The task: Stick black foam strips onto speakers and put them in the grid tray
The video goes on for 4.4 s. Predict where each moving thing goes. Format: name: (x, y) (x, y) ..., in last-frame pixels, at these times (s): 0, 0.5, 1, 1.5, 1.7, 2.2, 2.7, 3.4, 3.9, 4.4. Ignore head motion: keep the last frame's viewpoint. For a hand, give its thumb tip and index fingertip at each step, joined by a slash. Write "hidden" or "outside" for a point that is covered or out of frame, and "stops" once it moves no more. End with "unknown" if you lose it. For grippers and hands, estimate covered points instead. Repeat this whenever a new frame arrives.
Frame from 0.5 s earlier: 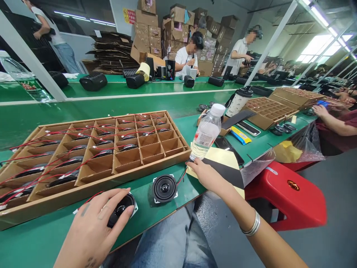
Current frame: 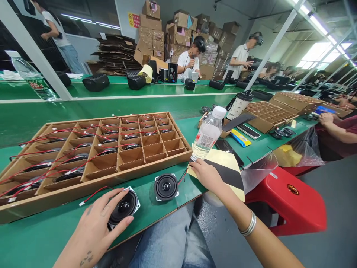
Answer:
black square-framed speaker: (123, 206) (123, 206) (122, 208) (119, 229) (119, 230) (118, 232) (114, 233) (116, 233) (116, 230) (114, 229)
black foam strip: hidden (204, 176) (189, 195) (163, 230) (144, 255) (142, 237) (150, 230) (154, 226) (140, 205) (153, 197)
left hand: (126, 215)/(127, 191) (128, 213)/(128, 192) (126, 223)/(130, 190) (104, 252)/(130, 206) (115, 252)/(122, 203) (113, 260)/(118, 201) (113, 261)/(116, 209) (114, 256)/(117, 215) (111, 251)/(114, 214) (107, 245)/(119, 210)
right hand: (193, 168)/(190, 165) (208, 180)/(205, 181) unknown

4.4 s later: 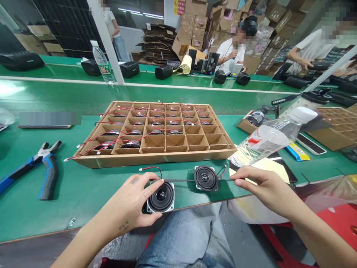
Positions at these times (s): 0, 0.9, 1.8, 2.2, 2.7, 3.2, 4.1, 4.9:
black square-framed speaker: (161, 196) (162, 196) (165, 197) (167, 198) (167, 198) (168, 198) (169, 190) (170, 195)
black foam strip: (196, 180) (206, 209) (202, 185) (201, 188) (201, 208) (196, 228) (191, 175) (191, 183)
left hand: (154, 206)/(165, 182) (154, 205)/(170, 183) (154, 213)/(167, 184) (159, 215)/(168, 184) (159, 214)/(172, 183) (160, 215)/(176, 186) (163, 205)/(173, 176) (166, 213)/(173, 181)
right hand: (232, 178)/(230, 181) (238, 237)/(247, 244) (233, 187)/(240, 192) (229, 193)/(235, 198) (226, 233)/(234, 239) (212, 266)/(216, 266) (210, 176)/(214, 176) (206, 189)/(213, 190)

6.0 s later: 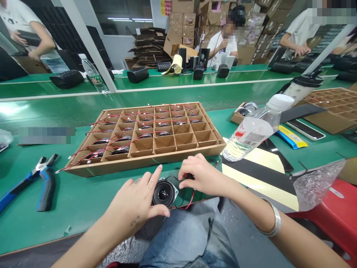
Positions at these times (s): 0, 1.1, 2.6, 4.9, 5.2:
black square-framed speaker: (164, 194) (164, 199) (167, 202) (164, 208) (165, 203)
black foam strip: (173, 179) (173, 185) (175, 187) hidden hidden
left hand: (170, 211)/(161, 169) (156, 215)/(165, 184) (159, 215)/(169, 185) (168, 235)/(161, 190) (150, 211)/(155, 180)
right hand: (179, 187)/(183, 182) (179, 194)/(181, 188) (181, 187)/(183, 191) (213, 177)/(207, 166) (222, 181)/(215, 170)

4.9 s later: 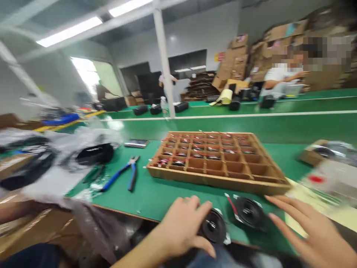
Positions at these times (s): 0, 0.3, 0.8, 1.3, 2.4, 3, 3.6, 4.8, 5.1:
black square-framed speaker: (249, 212) (249, 212) (250, 211) (254, 204) (216, 128) (275, 131) stops
black square-framed speaker: (214, 226) (215, 222) (217, 223) (204, 197) (204, 124) (261, 129) stops
black square-framed speaker: (214, 157) (214, 157) (214, 157) (214, 157) (214, 157) (214, 157) (214, 157) (219, 152) (255, 172)
black square-framed speaker: (197, 156) (197, 156) (197, 156) (197, 156) (197, 156) (197, 156) (197, 156) (204, 158) (206, 159)
left hand: (219, 257)/(213, 207) (201, 223)/(207, 196) (208, 245)/(227, 223) (198, 204)/(213, 193) (203, 126)/(201, 122) (204, 115)/(201, 114) (191, 159)/(193, 157) (204, 154)/(202, 151) (201, 145)/(199, 145)
right hand: (278, 217)/(269, 202) (294, 229)/(281, 211) (269, 226)/(261, 203) (262, 215)/(240, 178) (213, 124)/(215, 121) (226, 145)/(222, 146) (211, 155)/(209, 157) (224, 140)/(222, 143) (249, 146)/(245, 151)

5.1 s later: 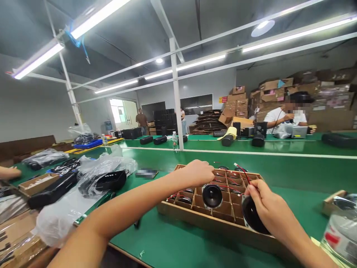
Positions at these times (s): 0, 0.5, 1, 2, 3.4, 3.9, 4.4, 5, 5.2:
black square-framed speaker: (256, 214) outside (265, 265) (265, 265) (265, 265) (265, 265) outside outside outside
black square-framed speaker: (212, 196) (208, 248) (208, 242) (206, 232) stops
left hand: (207, 182)/(206, 181) (216, 225)/(215, 228) unknown
right hand: (248, 187)/(247, 192) (259, 240)/(256, 242) outside outside unknown

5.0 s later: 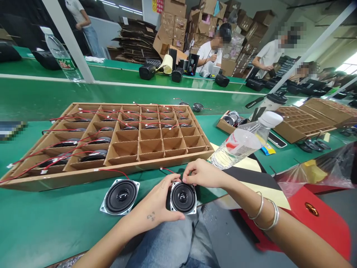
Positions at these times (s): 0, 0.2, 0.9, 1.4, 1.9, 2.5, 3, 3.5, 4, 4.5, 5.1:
black foam strip: (194, 221) (195, 217) (194, 218) (200, 179) (214, 180) (224, 190) (224, 208) (218, 233) (223, 196) (211, 178) (213, 186)
left hand: (182, 215)/(181, 177) (181, 216)/(181, 177) (182, 215)/(182, 179) (180, 212)/(184, 183) (180, 211)/(185, 184) (180, 210)/(187, 185) (179, 209)/(189, 184) (182, 210)/(193, 186) (173, 210)/(193, 189) (176, 206)/(181, 184) (177, 208)/(186, 181)
right hand: (185, 180)/(183, 183) (184, 180)/(183, 184) (184, 181)/(184, 184) (223, 178)/(219, 185) (257, 178)/(245, 183) (261, 198)/(268, 205) (254, 233)/(264, 242) outside (255, 207)/(261, 210) (238, 177)/(240, 177) (238, 193)/(244, 197)

